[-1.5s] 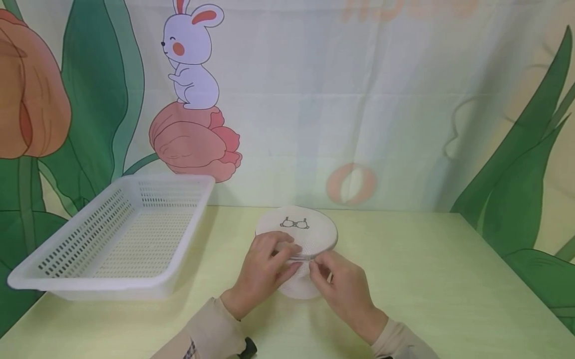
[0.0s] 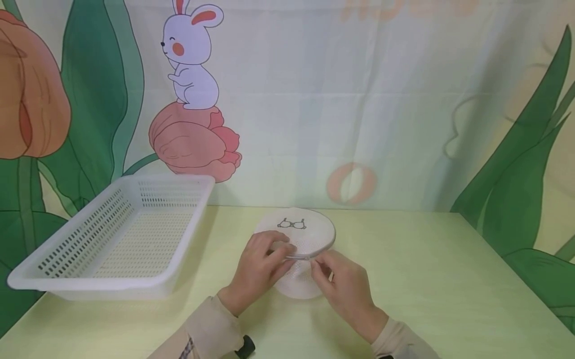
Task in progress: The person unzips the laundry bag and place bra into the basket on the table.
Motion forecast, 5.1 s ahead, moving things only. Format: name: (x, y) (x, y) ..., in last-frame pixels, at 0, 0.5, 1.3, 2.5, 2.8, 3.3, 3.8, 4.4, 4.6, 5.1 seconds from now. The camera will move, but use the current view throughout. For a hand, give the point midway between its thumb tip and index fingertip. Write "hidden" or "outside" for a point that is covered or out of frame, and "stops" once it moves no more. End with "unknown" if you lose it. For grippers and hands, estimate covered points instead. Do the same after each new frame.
left hand: (294, 249) (293, 249) (292, 249) (290, 246) (290, 246) (288, 245) (282, 240) stops

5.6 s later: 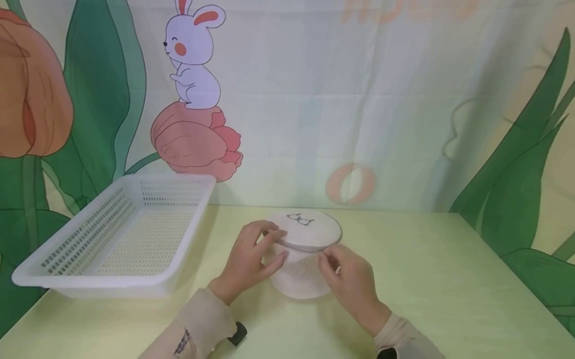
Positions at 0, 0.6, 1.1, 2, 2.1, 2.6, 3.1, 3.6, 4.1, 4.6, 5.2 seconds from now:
left hand: (285, 238) (301, 244) (301, 245) (299, 247) (298, 247) (296, 247) (295, 247) (293, 247) (292, 247) (289, 245) (286, 244)

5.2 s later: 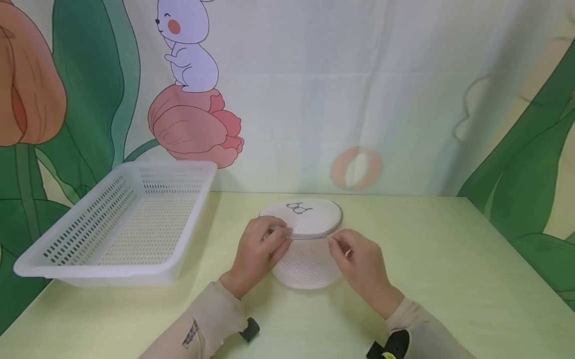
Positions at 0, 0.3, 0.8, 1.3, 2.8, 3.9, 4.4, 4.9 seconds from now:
left hand: (290, 231) (289, 231) (287, 229) (285, 227) (293, 226) (306, 237) stops
right hand: (328, 238) (329, 237) (330, 236) (333, 234) (330, 238) (321, 246) (317, 249) (316, 250)

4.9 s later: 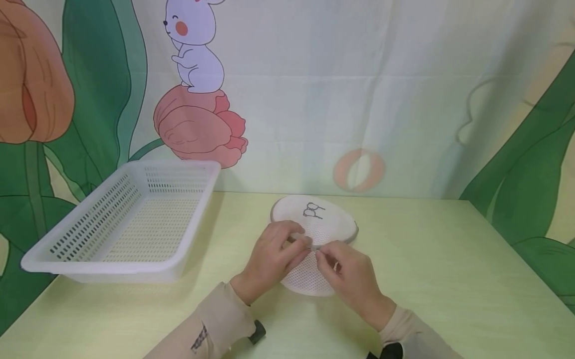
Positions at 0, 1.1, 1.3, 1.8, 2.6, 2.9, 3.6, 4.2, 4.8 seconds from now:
left hand: (308, 241) (305, 238) (304, 238) (303, 237) (301, 236) (300, 235) (298, 233) stops
right hand: (318, 251) (321, 249) (323, 248) (326, 247) (331, 244) (331, 243) stops

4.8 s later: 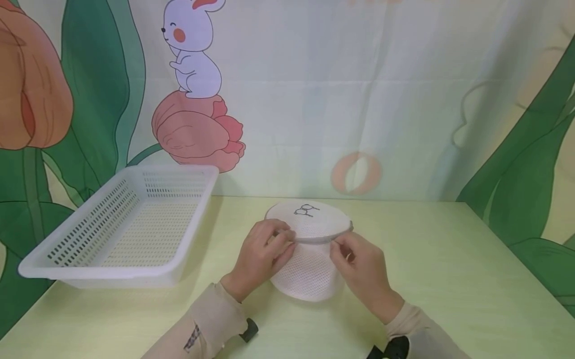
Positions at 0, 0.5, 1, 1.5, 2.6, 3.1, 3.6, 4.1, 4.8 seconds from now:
left hand: (293, 235) (299, 237) (305, 240) (309, 242) (304, 243) (302, 243) (302, 242) (301, 242) (296, 243)
right hand: (332, 242) (328, 245) (325, 247) (320, 250) (318, 253) (320, 253) stops

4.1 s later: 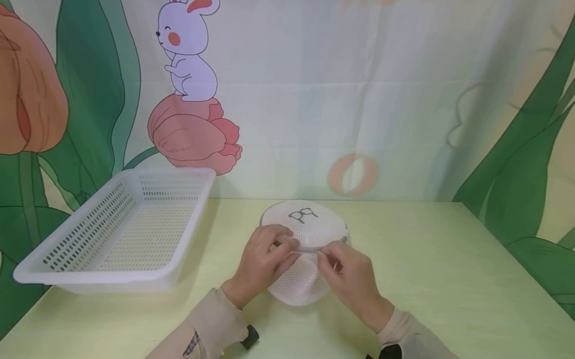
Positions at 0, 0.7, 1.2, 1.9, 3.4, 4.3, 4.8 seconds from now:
right hand: (320, 252) (319, 253) (323, 250) (327, 248) (333, 243) (335, 241) (337, 239)

